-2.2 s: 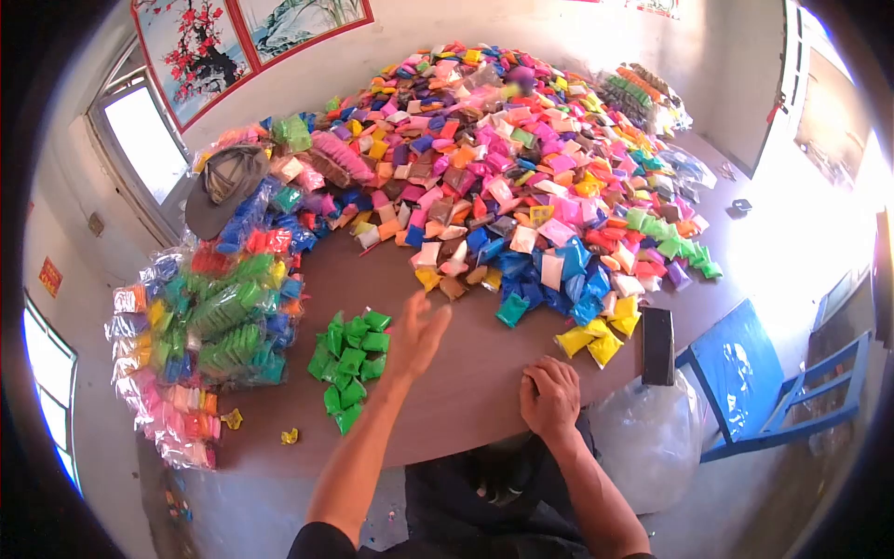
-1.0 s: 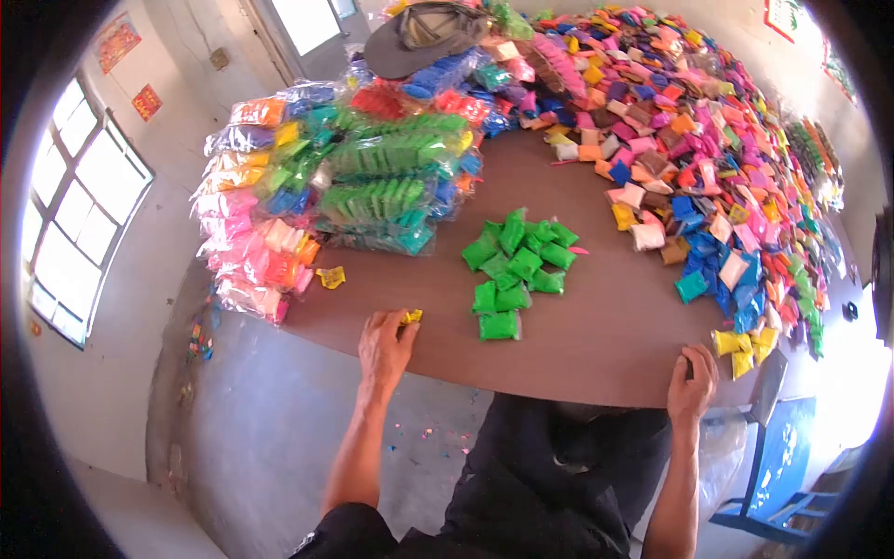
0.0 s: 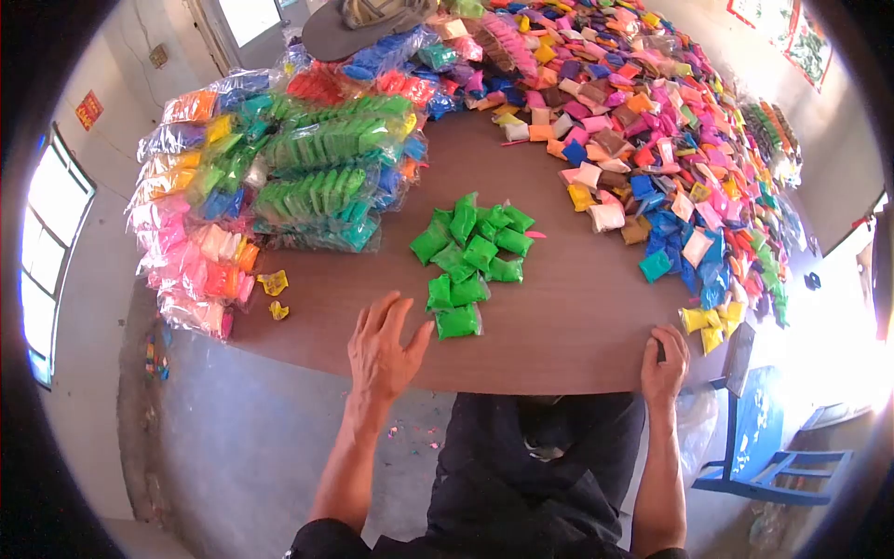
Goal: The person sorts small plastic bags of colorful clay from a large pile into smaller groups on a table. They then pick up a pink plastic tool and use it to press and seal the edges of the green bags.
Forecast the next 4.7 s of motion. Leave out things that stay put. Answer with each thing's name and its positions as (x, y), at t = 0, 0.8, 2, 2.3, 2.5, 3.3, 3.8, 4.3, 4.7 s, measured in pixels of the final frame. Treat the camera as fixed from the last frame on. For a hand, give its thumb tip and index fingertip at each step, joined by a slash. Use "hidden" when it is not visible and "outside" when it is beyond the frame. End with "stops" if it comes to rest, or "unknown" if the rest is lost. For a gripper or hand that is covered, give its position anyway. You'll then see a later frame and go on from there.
green clay bag: (458, 321) (539, 353) (533, 358) stops
green clay bag: (439, 292) (510, 338) (464, 340) stops
pink plastic tool: hidden hidden hidden hidden hidden (699, 293) (699, 293) (694, 302) (670, 290)
yellow clay bag: (711, 319) (711, 319) (711, 319) (711, 319) (711, 319) (716, 274) (719, 271) (717, 281) (717, 281)
left hand: (426, 328)/(410, 304) (536, 372)/(532, 343) (492, 371)/(472, 326) (491, 368)/(472, 325) stops
right hand: (654, 342)/(657, 333) (658, 341)/(660, 335) (662, 343)/(667, 336) (690, 337)/(695, 326) (690, 337)/(696, 325) (715, 279)/(717, 253) (711, 286)/(717, 283) (705, 301)/(702, 303) (678, 290)/(683, 293)

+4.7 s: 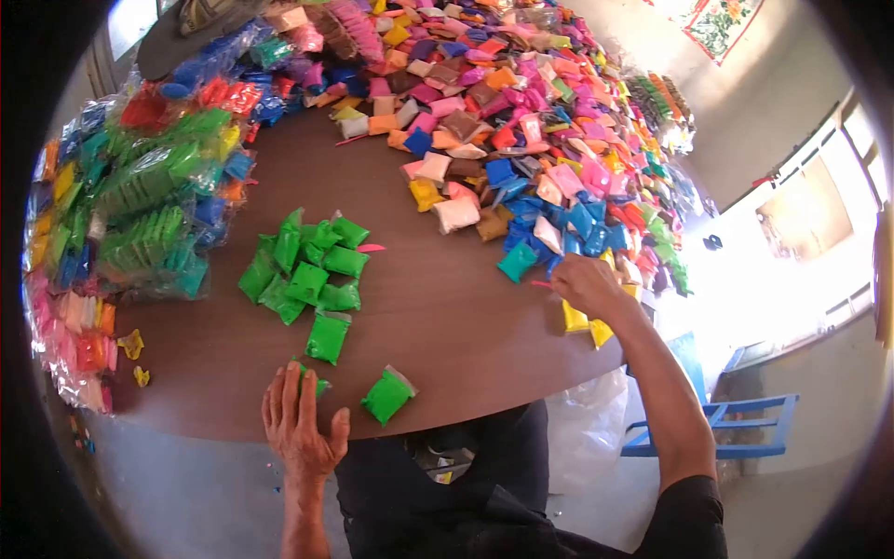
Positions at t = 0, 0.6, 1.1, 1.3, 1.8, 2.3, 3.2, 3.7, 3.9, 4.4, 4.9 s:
green clay bag: (388, 395) (388, 395) (388, 395) (388, 395) (422, 373) (443, 370) stops
pink plastic tool: (545, 285) (464, 355) (468, 363) (481, 387) (501, 394) (507, 393) (504, 385) stops
black smartphone: (654, 314) (654, 314) (654, 314) (654, 314) (654, 314) (654, 314) (648, 345) (657, 343) (670, 333) (669, 324) (669, 324)
left hand: (342, 409)/(307, 374) (339, 408)/(307, 374) (339, 412)/(309, 374) (355, 418)/(318, 379) (458, 431)/(435, 390) (474, 424)/(456, 374) (472, 420)/(446, 369) unknown
right hand: (555, 283)/(562, 286) (463, 402)/(469, 364) (456, 429)/(466, 375) (478, 435)/(482, 397) (498, 425)/(504, 405) (506, 424)/(515, 405) (654, 381)/(637, 371) (658, 378)/(652, 369) (669, 362)/(663, 354) (660, 366)/(651, 361) (541, 436)/(548, 421)

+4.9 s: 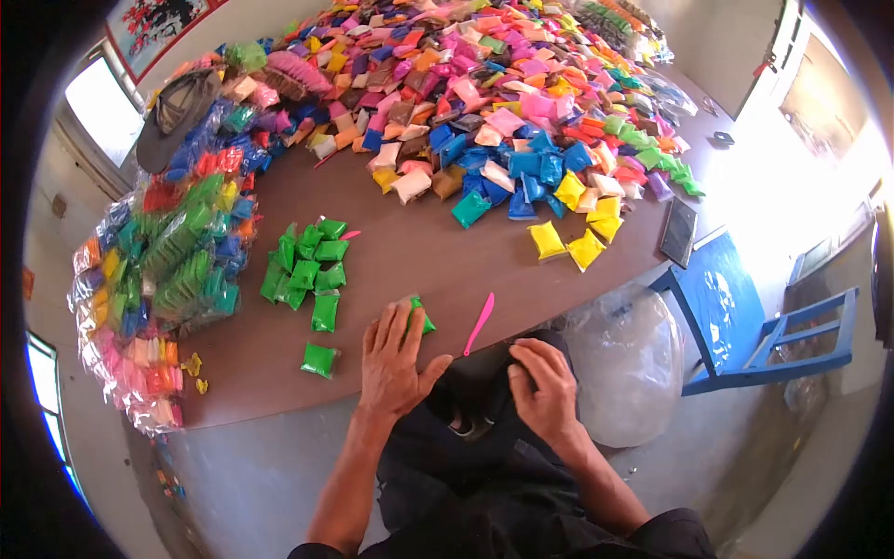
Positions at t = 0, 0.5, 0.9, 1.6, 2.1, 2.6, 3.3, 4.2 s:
pink plastic tool: (479, 323) (484, 314) (439, 340) (363, 381) (365, 381) (409, 346) (418, 319) (413, 313)
left hand: (448, 358)/(418, 312) (450, 358)/(415, 314) (437, 362)/(401, 319) (361, 394)/(372, 395) (360, 390)/(366, 386) (399, 355)/(394, 350) (408, 320)/(402, 327) (405, 313)/(398, 322)
right hand: (517, 367)/(517, 349) (471, 360)/(463, 341) (498, 349)/(500, 335) (401, 438)/(392, 421) (406, 353)/(398, 318) (435, 355)/(421, 333) (427, 344)/(422, 332) (429, 343)/(423, 331)

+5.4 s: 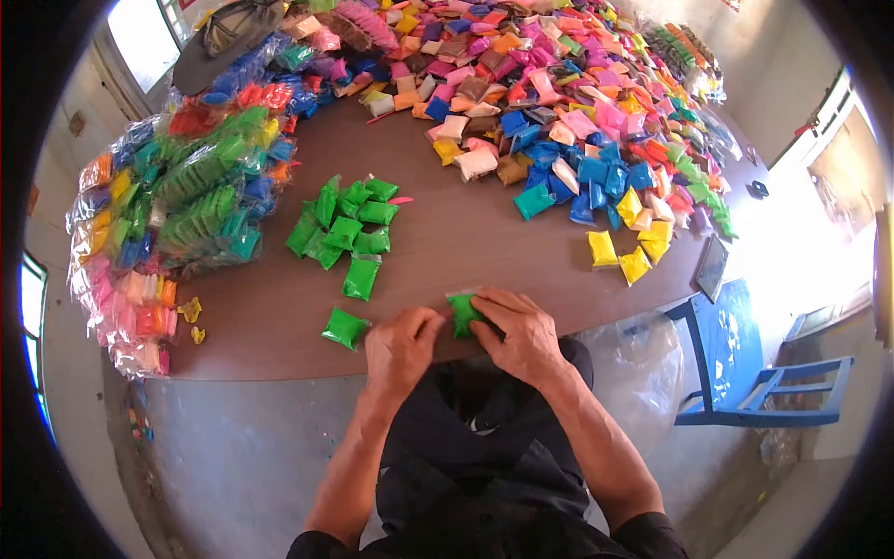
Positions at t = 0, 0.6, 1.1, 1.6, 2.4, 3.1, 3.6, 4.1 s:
green clay bag: (465, 313) (464, 310) (481, 302) (545, 275) stops
green clay bag: (346, 328) (346, 328) (346, 328) (346, 328) (346, 328) (340, 326) (411, 324) (433, 313)
pink plastic tool: hidden hidden (425, 323) (425, 320) (427, 321) (310, 347) (320, 347) (317, 307)
left hand: (437, 320)/(430, 317) (447, 330)/(439, 330) (422, 330)/(412, 332) (421, 328)/(414, 332) (419, 328)/(414, 331) (308, 355)/(307, 362) (316, 354)/(316, 361) (312, 313)/(310, 319)
right hand: (478, 326)/(479, 302) (479, 325)/(480, 302) (491, 317)/(497, 295) (531, 306)/(549, 267) (531, 312)/(549, 266) (351, 371)/(337, 331) (419, 354)/(409, 325) (407, 377)/(418, 313)

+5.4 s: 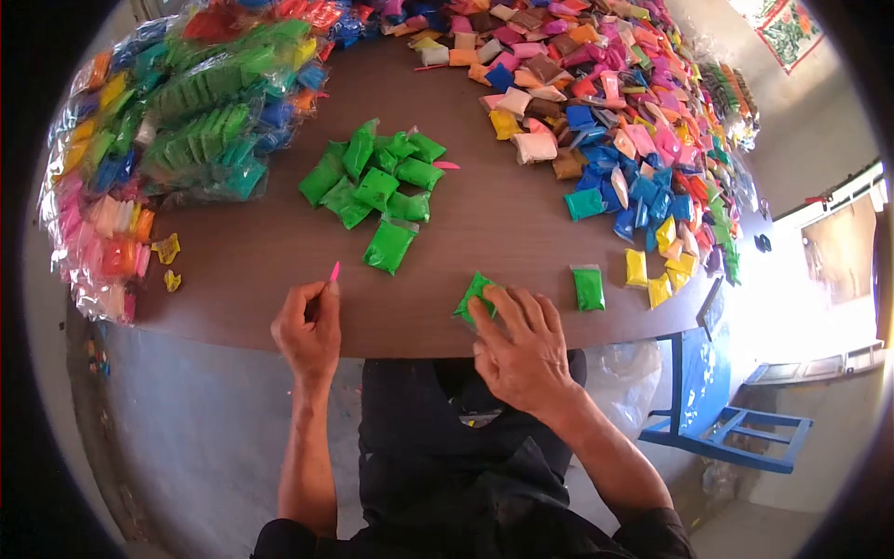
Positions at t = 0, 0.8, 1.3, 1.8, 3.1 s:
pink plastic tool: (334, 274) (338, 277) (340, 277) (338, 278) (483, 285)
left hand: (331, 286)/(324, 291) (337, 287)/(329, 292) (337, 285)/(331, 293) (334, 287)/(328, 291) (474, 291)/(466, 295)
right hand: (483, 347)/(479, 306) (479, 358)/(490, 311) (465, 359)/(489, 307) (476, 351)/(490, 305) (491, 348)/(503, 311)

